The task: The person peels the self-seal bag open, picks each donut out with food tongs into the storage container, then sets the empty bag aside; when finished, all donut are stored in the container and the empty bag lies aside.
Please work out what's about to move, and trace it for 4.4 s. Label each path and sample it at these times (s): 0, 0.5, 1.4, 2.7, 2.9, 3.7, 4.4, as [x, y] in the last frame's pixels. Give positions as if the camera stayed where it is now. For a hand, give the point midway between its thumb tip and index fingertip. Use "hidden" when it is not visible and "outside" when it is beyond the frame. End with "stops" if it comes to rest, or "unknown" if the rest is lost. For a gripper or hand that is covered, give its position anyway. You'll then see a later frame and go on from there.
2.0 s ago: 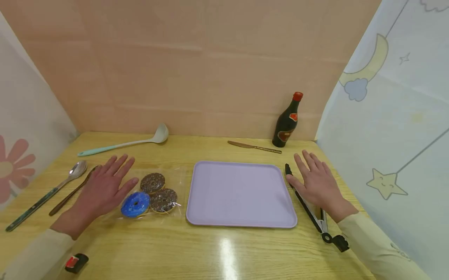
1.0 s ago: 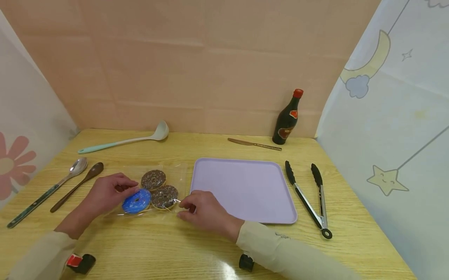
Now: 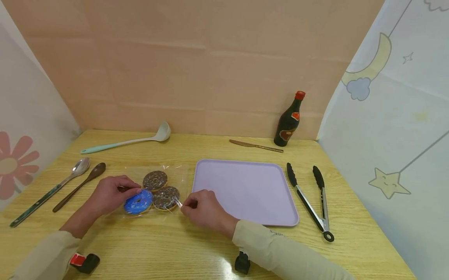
right hand: [183, 213] [187, 211] [180, 205] [182, 200] [185, 199] [183, 200] [197, 197]

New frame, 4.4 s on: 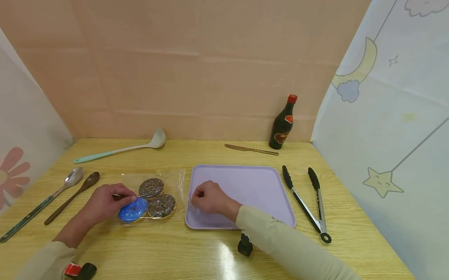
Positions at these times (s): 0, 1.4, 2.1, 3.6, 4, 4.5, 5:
right hand: [194, 203] [191, 193] [181, 189] [190, 188] [183, 185] [190, 183] [197, 182]

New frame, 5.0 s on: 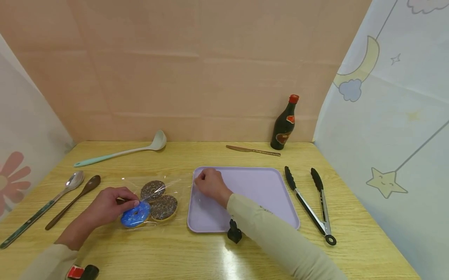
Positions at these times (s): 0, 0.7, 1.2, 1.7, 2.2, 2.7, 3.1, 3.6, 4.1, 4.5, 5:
right hand: [199, 184] [192, 200] [193, 205] [191, 205] [191, 206] [191, 207] [189, 205] [190, 206] stops

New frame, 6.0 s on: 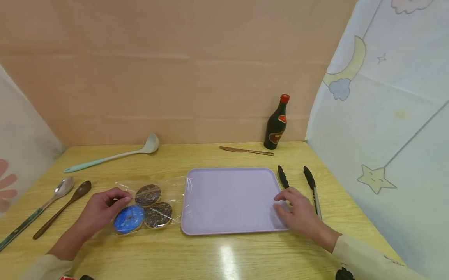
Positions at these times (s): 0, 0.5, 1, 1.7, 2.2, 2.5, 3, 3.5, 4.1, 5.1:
black-tipped metal tongs: [304, 202] [305, 203] [305, 200] [261, 188] [222, 200] [216, 201] [208, 206] stops
right hand: [280, 205] [317, 203] [313, 206] [275, 197] [241, 205] [234, 205] [226, 206] [224, 205] [221, 204] [224, 206]

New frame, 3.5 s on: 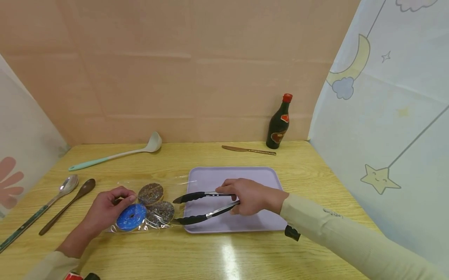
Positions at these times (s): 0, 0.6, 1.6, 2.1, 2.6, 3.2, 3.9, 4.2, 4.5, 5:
black-tipped metal tongs: [209, 206] [205, 205] [207, 206] [223, 198] [243, 191] [246, 188] [244, 186] [224, 198] [214, 199] [207, 196]
chocolate sprinkled donut: [160, 214] [160, 214] [163, 210] [181, 196] [204, 184] [210, 181] stops
right hand: [226, 204] [222, 203] [226, 205] [242, 202] [261, 196] [265, 195] [261, 194] [243, 204] [231, 205] [224, 200]

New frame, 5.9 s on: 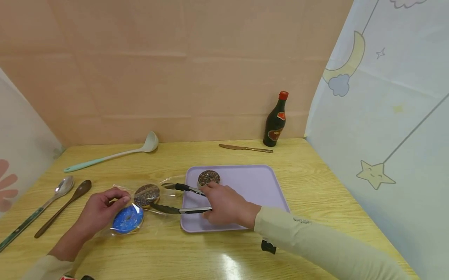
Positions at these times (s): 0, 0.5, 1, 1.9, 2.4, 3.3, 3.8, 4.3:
black-tipped metal tongs: [187, 200] [182, 201] [183, 200] [203, 199] [231, 210] [269, 198] [268, 196] [267, 193]
chocolate sprinkled donut: [147, 195] [147, 195] [148, 195] [164, 189] [192, 196] [235, 180] stops
right hand: [203, 203] [200, 205] [201, 204] [222, 206] [251, 219] [290, 211] [288, 208] [287, 205]

